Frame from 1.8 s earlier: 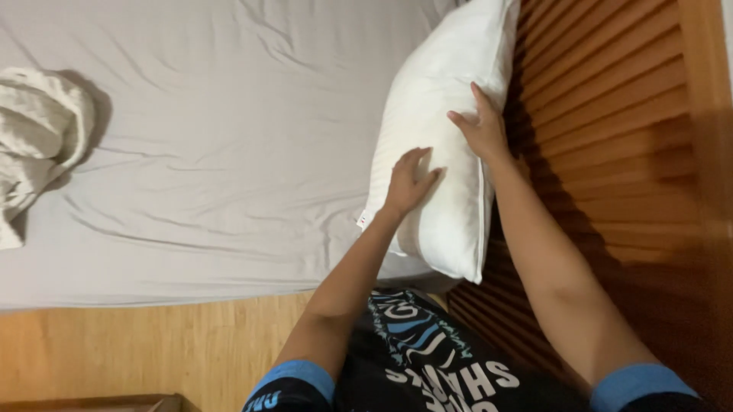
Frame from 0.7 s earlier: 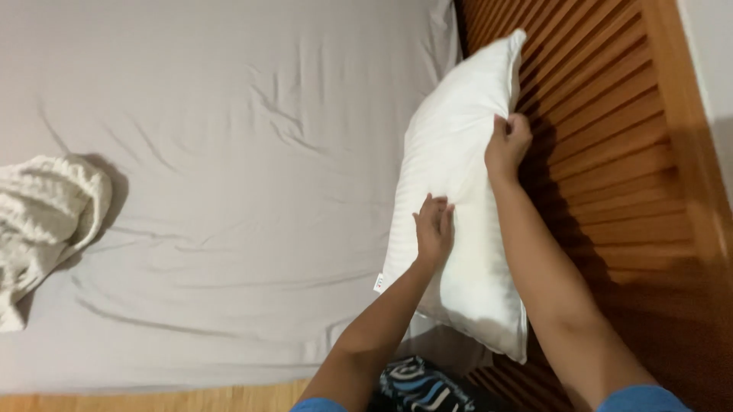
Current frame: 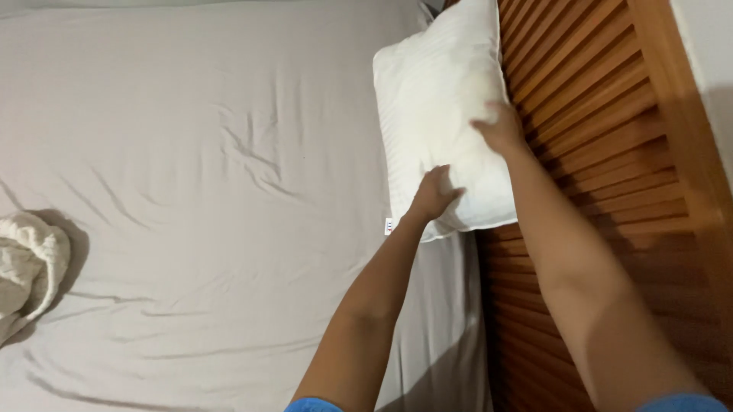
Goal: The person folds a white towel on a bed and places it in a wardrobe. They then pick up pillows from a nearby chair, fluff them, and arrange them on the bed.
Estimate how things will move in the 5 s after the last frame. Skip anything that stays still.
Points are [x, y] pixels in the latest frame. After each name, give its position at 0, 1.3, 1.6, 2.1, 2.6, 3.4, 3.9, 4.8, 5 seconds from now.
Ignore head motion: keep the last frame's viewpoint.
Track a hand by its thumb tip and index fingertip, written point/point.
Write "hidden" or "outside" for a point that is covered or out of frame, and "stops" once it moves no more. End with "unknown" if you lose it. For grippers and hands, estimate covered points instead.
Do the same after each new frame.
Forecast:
white striped pillow: [444, 124] [480, 96] [455, 101] [453, 103] [453, 103] [453, 103] [453, 103] hidden hidden
left hand: [464, 188]/[447, 166] [433, 108]/[419, 99] [431, 149]/[424, 148] [423, 172]/[426, 164] [377, 273]/[384, 264] outside outside outside outside

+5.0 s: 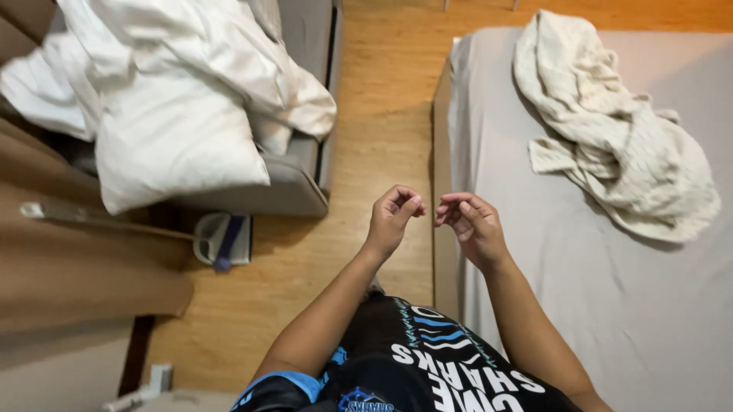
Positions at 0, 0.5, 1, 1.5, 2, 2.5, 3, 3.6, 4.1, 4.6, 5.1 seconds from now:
large white pillow: [178, 137] [178, 137] [178, 137] [178, 137] [178, 137] [178, 137] [178, 137] [178, 137] [186, 149] [187, 146] [166, 90]
crumpled white sheet: [223, 51] [223, 51] [223, 51] [223, 51] [223, 51] [223, 51] [223, 51] [223, 51] [223, 51] [107, 6] outside
left hand: [418, 197]/[418, 196] [345, 110]/[347, 112] [301, 23]/[304, 25] [263, 14]/[269, 14] [213, 1]/[223, 5] [192, 74]/[199, 71] [227, 133]/[229, 127] [189, 169]/[192, 170] [163, 178]/[172, 199] [177, 179]/[190, 178] [170, 142]/[187, 143]
right hand: [462, 204]/[444, 197] [377, 117]/[364, 117] [345, 16]/[333, 24] outside outside [206, 21]/[204, 34] [199, 59]/[198, 71] [150, 108]/[156, 123] [121, 58]/[133, 82] [108, 53]/[108, 53] [121, 7]/[118, 26]

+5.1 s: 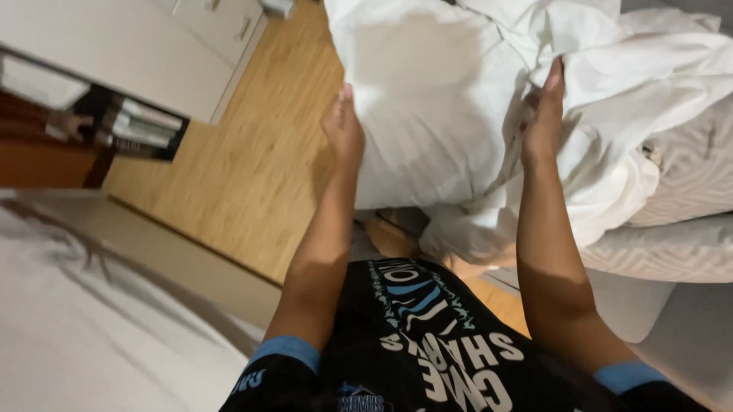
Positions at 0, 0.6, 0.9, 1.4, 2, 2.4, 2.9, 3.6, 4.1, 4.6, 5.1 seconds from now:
large white pillow: [424, 103] [399, 186] [389, 211] [381, 207] [362, 207] [359, 211] [354, 234] [371, 157] [368, 181] [270, 336] [213, 373]
crumpled white sheet: [601, 109] [471, 170] stops
left hand: [346, 91]/[350, 108] [326, 191]/[334, 177] [316, 228]/[337, 224] [309, 224]/[326, 237] [265, 245]/[285, 244] [288, 233]/[291, 225] [324, 296]/[304, 294] [254, 188]/[210, 187] [170, 213]/[149, 192] outside outside
right hand: [557, 79]/[562, 61] [443, 133]/[431, 123] [380, 152]/[376, 114] [362, 131]/[368, 121] [379, 124]/[385, 117] [339, 157]/[337, 141] [288, 176]/[298, 169] [350, 57]/outside [345, 77]/[328, 38] [231, 145]/[258, 150] [129, 259]/[177, 244]

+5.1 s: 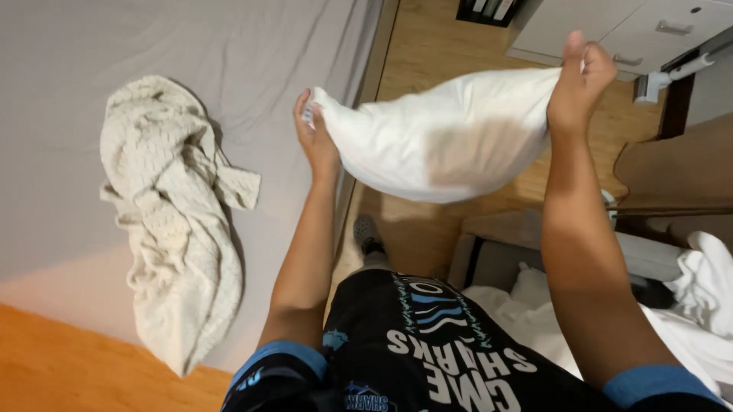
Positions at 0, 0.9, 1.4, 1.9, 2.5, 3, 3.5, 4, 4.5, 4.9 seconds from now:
large white pillow: [441, 137] [436, 24] outside outside outside outside outside outside outside outside
left hand: [312, 107]/[306, 95] outside outside outside outside outside outside outside outside outside
right hand: [574, 35]/[578, 75] outside outside outside outside outside outside outside outside outside

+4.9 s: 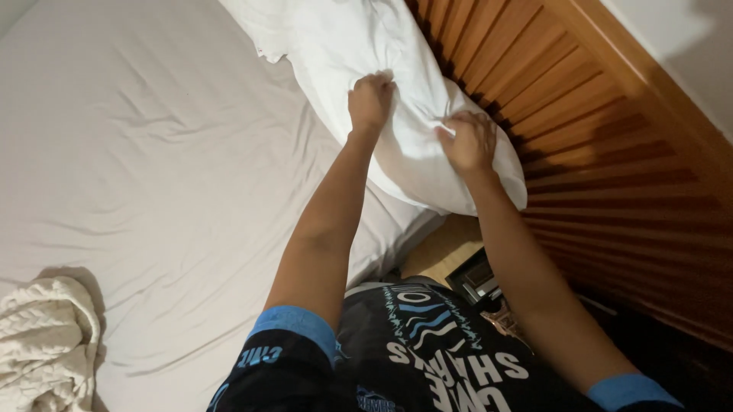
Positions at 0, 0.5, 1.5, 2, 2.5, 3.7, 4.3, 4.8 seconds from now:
large white pillow: [407, 109] [418, 120] [414, 115] [391, 111] [391, 111] hidden hidden hidden
left hand: [388, 84]/[389, 79] [396, 39]/[397, 38] [358, 95]/[359, 94] [352, 124]/[357, 124] [281, 268]/[281, 262] outside outside outside
right hand: [438, 129]/[443, 123] [484, 87]/[484, 102] [442, 85]/[443, 91] [358, 132]/[362, 112] [298, 271]/[293, 267] outside outside outside

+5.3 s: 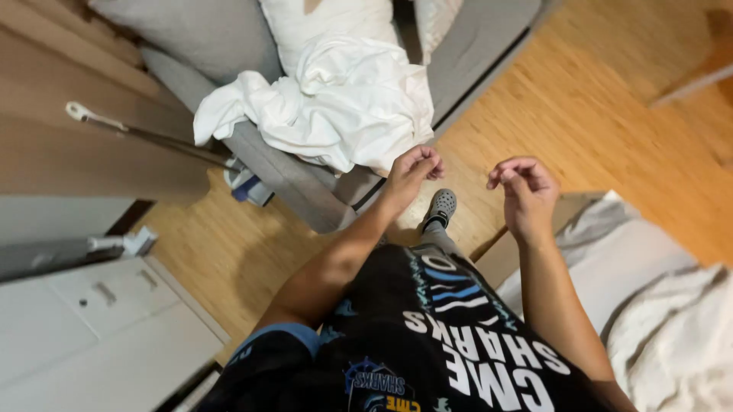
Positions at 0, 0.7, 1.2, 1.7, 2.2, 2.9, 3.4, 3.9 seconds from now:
white striped pillow: [330, 23] [330, 23] [330, 23] [330, 23] [320, 30] [294, 16] outside [242, 25]
left hand: [436, 160]/[439, 161] [399, 91]/[401, 92] [299, 57]/[300, 55] [260, 13]/[261, 14] outside outside/[233, 2] outside [113, 28]/[136, 27]
right hand: [504, 172]/[504, 169] [481, 70]/[482, 48] [377, 24]/[377, 20] outside outside outside outside outside

